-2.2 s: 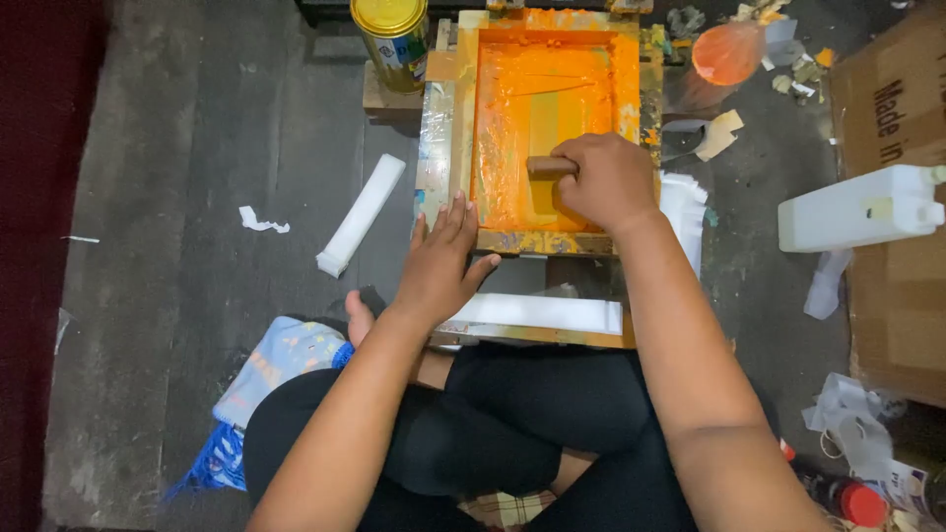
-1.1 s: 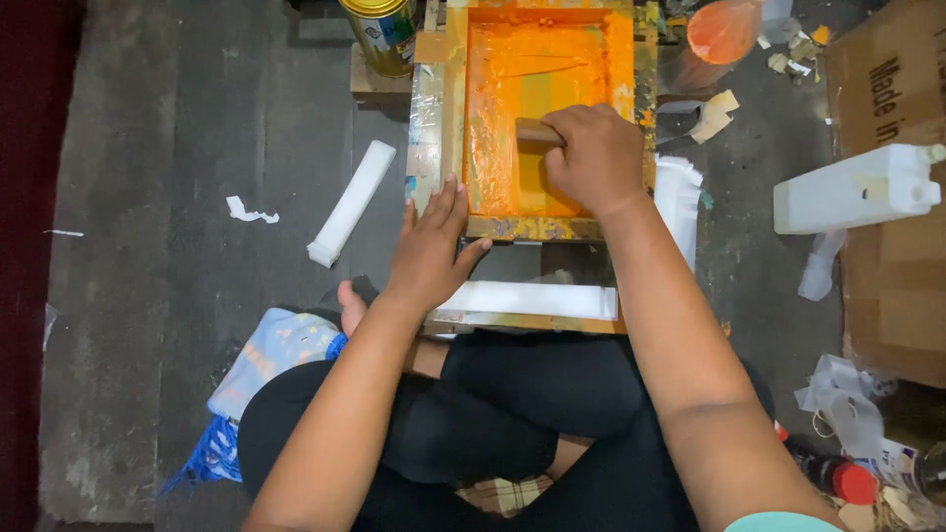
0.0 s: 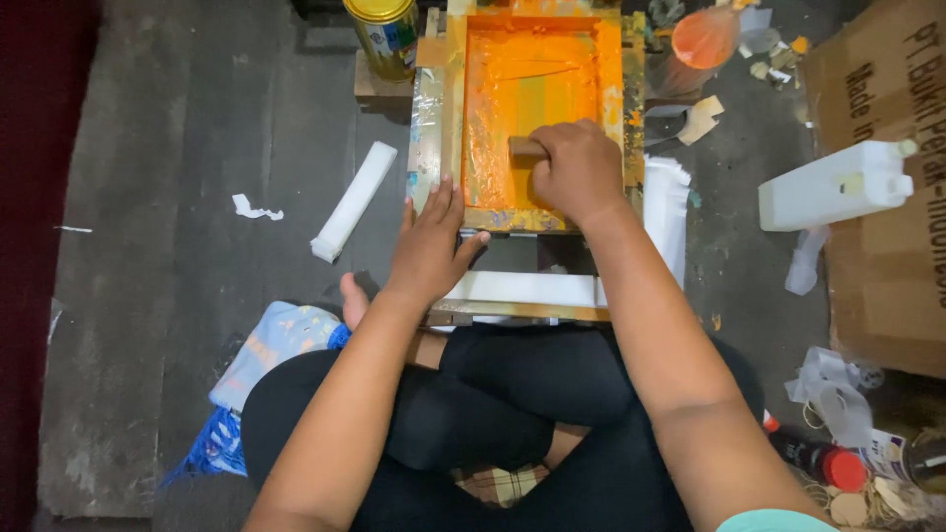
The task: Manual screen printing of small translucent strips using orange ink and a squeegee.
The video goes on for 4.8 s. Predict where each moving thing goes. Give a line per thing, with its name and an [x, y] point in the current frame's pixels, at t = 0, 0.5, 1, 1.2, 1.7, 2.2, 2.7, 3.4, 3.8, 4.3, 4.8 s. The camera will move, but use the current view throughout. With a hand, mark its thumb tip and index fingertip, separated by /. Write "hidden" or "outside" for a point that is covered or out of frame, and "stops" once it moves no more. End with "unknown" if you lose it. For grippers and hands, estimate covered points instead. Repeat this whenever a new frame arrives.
wooden squeegee: [535, 148] [531, 144] [539, 211] [567, 217] [576, 212] [578, 208] [593, 178] [608, 160] [614, 165] [593, 201] hidden
orange-inked wooden printing screen: [534, 117] [534, 117] [534, 117] [534, 117] [534, 117] [535, 115] [541, 100] [548, 87] [549, 89] [545, 108] [538, 111]
translucent plastic strip: hidden hidden hidden hidden hidden hidden hidden [538, 205] [515, 220] [472, 262] [501, 211]
left hand: [488, 234]/[459, 189] [487, 229]/[458, 180] [488, 256]/[461, 211] [480, 246]/[448, 194] [467, 231]/[437, 205] [465, 226]/[438, 201] [463, 214]/[433, 178] [526, 237]/[525, 208] [498, 238]/[489, 245] [423, 268]/[404, 240] [396, 208]/[398, 191]
right hand: [548, 167]/[534, 146] [540, 164]/[526, 136] [563, 217]/[545, 200] [601, 226]/[583, 201] [587, 244]/[579, 203] [566, 241]/[559, 177] [570, 208]/[573, 176] [576, 191]/[585, 152] [577, 195]/[588, 158] [570, 223]/[562, 177] [504, 255]/[511, 176]

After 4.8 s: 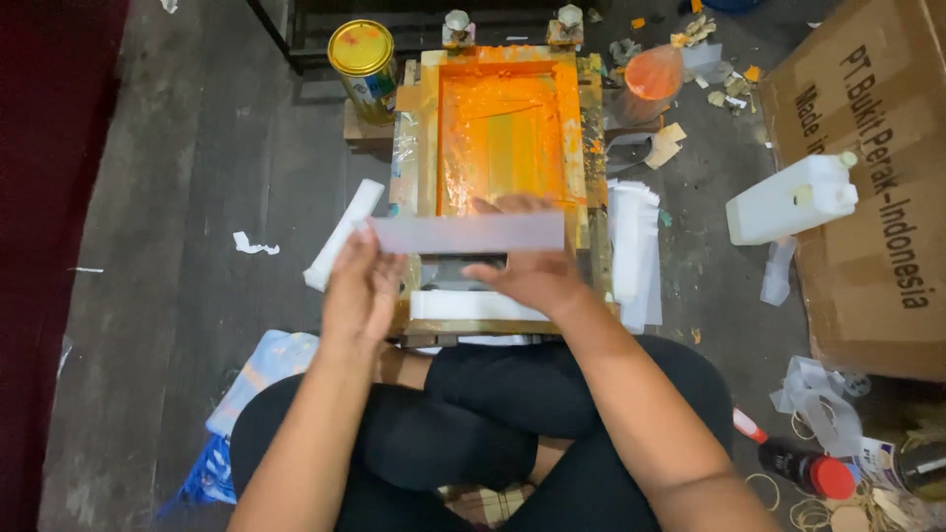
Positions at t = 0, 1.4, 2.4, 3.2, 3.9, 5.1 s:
translucent plastic strip: [467, 233] [445, 223] [397, 227] [399, 235] [454, 210] [474, 198]
left hand: [370, 233]/[373, 219] [351, 215]/[357, 215] [372, 222]/[386, 199] [428, 237]/[424, 224] [374, 216]/[370, 204] [387, 234]/[384, 210]
right hand: [473, 273]/[475, 202] [488, 214]/[481, 202] [484, 220]/[476, 207] [476, 237]/[472, 223] [535, 198]/[533, 185] [554, 189]/[563, 194]

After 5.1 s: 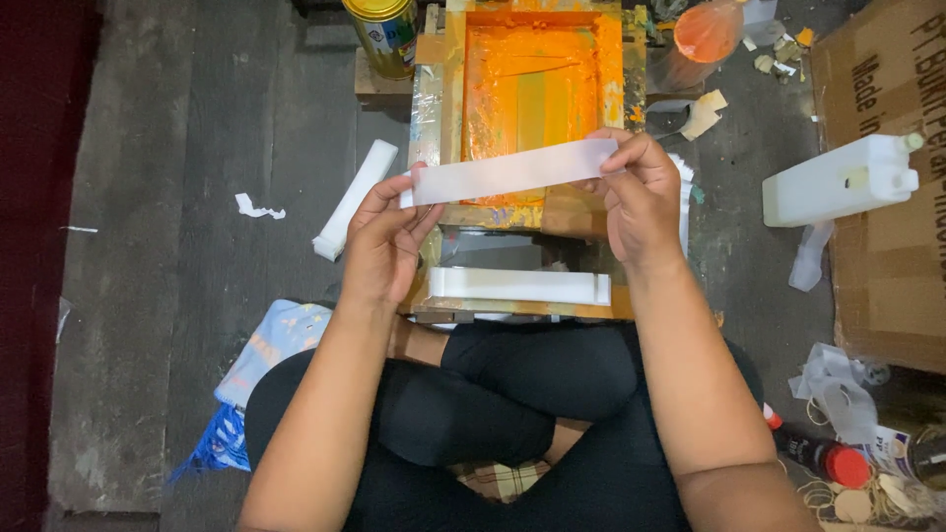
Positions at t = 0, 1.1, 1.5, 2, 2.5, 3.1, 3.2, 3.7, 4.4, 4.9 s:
translucent plastic strip: [510, 171] [526, 182] [561, 215] [560, 216] [532, 204] [483, 190] [479, 188] [462, 184] [408, 228] [442, 214]
left hand: [412, 210]/[409, 182] [435, 209]/[422, 176] [466, 226]/[447, 188] [478, 233]/[463, 194] [443, 216]/[430, 182] [397, 204]/[383, 174] [391, 201]/[377, 173] [373, 187]/[380, 160] [478, 223]/[482, 197] [453, 210]/[456, 189]
right hand: [600, 164]/[611, 170] [552, 190]/[551, 146] [493, 220]/[484, 192] [497, 218]/[485, 205] [520, 199]/[512, 185] [553, 178]/[546, 162] [558, 175]/[548, 158] [564, 172]/[551, 158] [490, 226]/[480, 206] [532, 199]/[524, 181]

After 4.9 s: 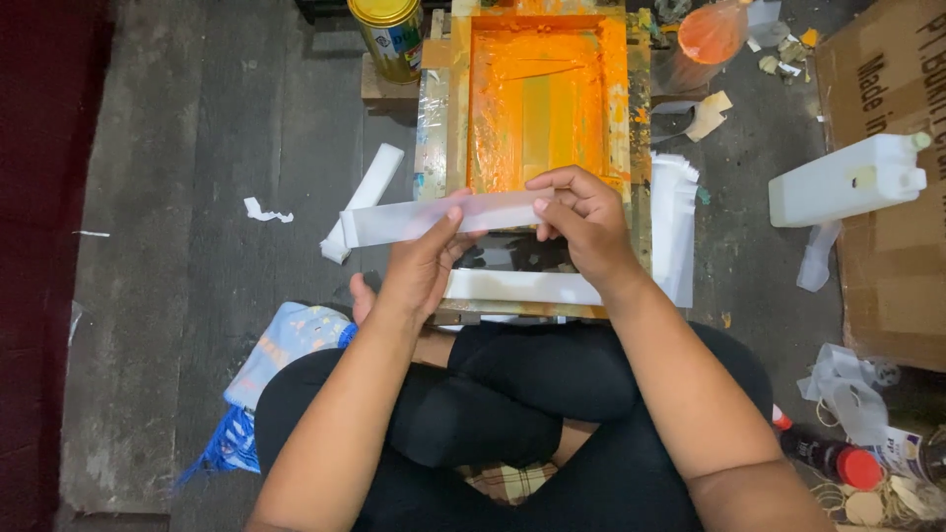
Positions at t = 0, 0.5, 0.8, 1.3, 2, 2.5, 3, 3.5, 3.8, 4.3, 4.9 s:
translucent plastic strip: [448, 216] [483, 199] [503, 189] [520, 176] [506, 171] [439, 204] [352, 203] [358, 189] [365, 187] [373, 192] [369, 201]
left hand: [459, 211]/[462, 190] [450, 207]/[450, 184] [443, 202]/[444, 185] [433, 200]/[432, 179] [421, 200]/[407, 172] [349, 237]/[350, 224] [307, 258]/[309, 248] [330, 256]/[333, 242] [343, 252]/[337, 241] [346, 255]/[348, 243] [355, 258]/[339, 236]
right hand: [537, 200]/[529, 182] [576, 176]/[572, 161] [599, 166]/[597, 151] [620, 155]/[620, 139] [595, 150]/[604, 128] [519, 200]/[514, 184] [378, 170]/[367, 161] [368, 141]/[358, 137] [377, 138]/[370, 134] [396, 152]/[376, 136] [390, 179]/[368, 152]

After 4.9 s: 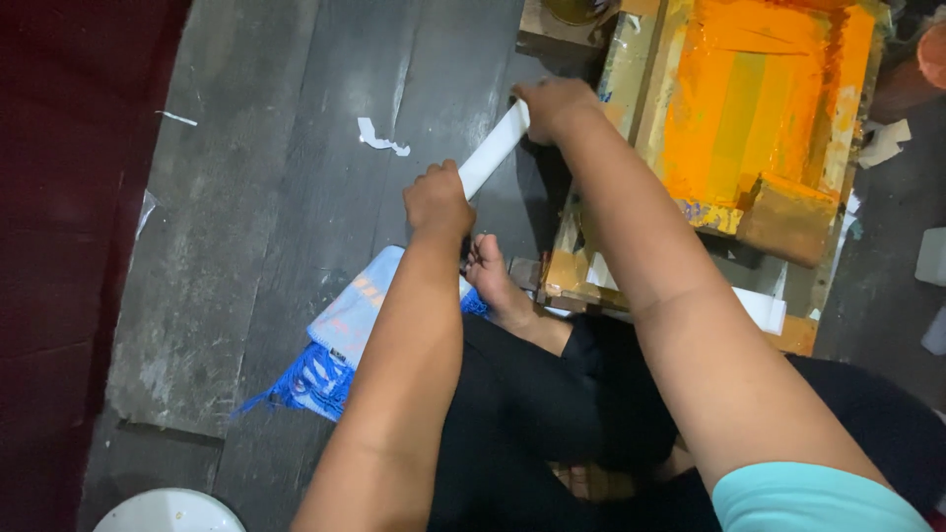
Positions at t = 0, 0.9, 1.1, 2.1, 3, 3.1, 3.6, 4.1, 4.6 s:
translucent plastic strip: [492, 149] [488, 158] [487, 157] [524, 158] stops
left hand: [467, 210]/[453, 180] [460, 212]/[445, 189] [470, 208]/[447, 184] [670, 296]/[707, 205] [632, 306]/[640, 261] [625, 301]/[632, 260] [629, 298]/[634, 262] [640, 299]/[644, 262] [658, 301]/[658, 261]
right hand: [534, 129]/[513, 93] [528, 137]/[515, 102] [529, 124]/[508, 84] [829, 321]/[838, 255] [748, 322]/[744, 283] [749, 326]/[748, 286] [745, 324]/[741, 287] [746, 323]/[745, 292] [738, 326]/[748, 292]

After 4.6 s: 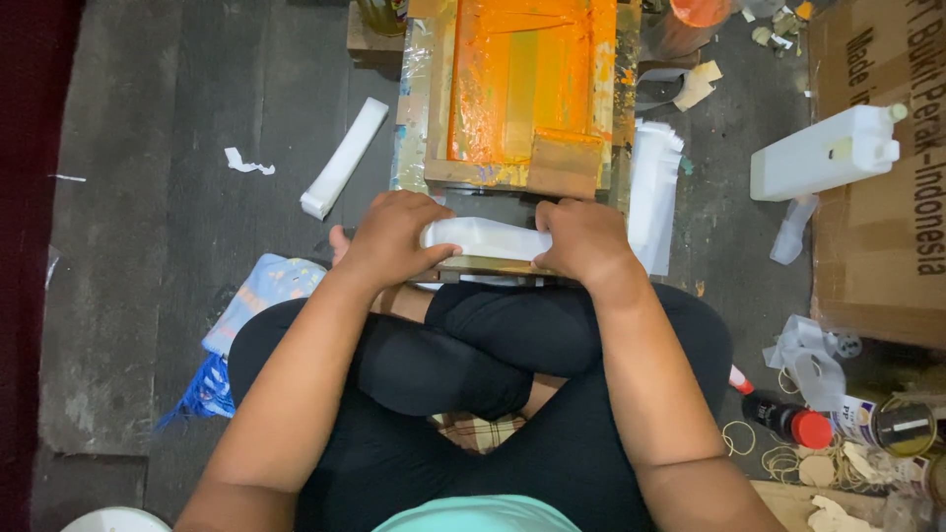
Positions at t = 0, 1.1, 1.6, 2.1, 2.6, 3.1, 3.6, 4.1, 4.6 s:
translucent plastic strip: [494, 235] [482, 164] [505, 167] [533, 187] [549, 194] [545, 185] [533, 180] [523, 179] [516, 174]
left hand: [455, 250]/[452, 217] [389, 154]/[422, 133] [395, 163]/[429, 135] [436, 176]/[457, 145] [459, 182]/[487, 194] [453, 192]/[472, 196] [460, 189]/[466, 183] [452, 192]/[457, 187] [444, 186]/[447, 182]
right hand: [537, 261]/[545, 231] [528, 184]/[548, 146] [531, 190]/[522, 137] [482, 193]/[469, 194] [468, 201]/[461, 198] [482, 191]/[479, 194] [491, 183]/[487, 184] [502, 186]/[500, 170] [513, 179]/[514, 156]

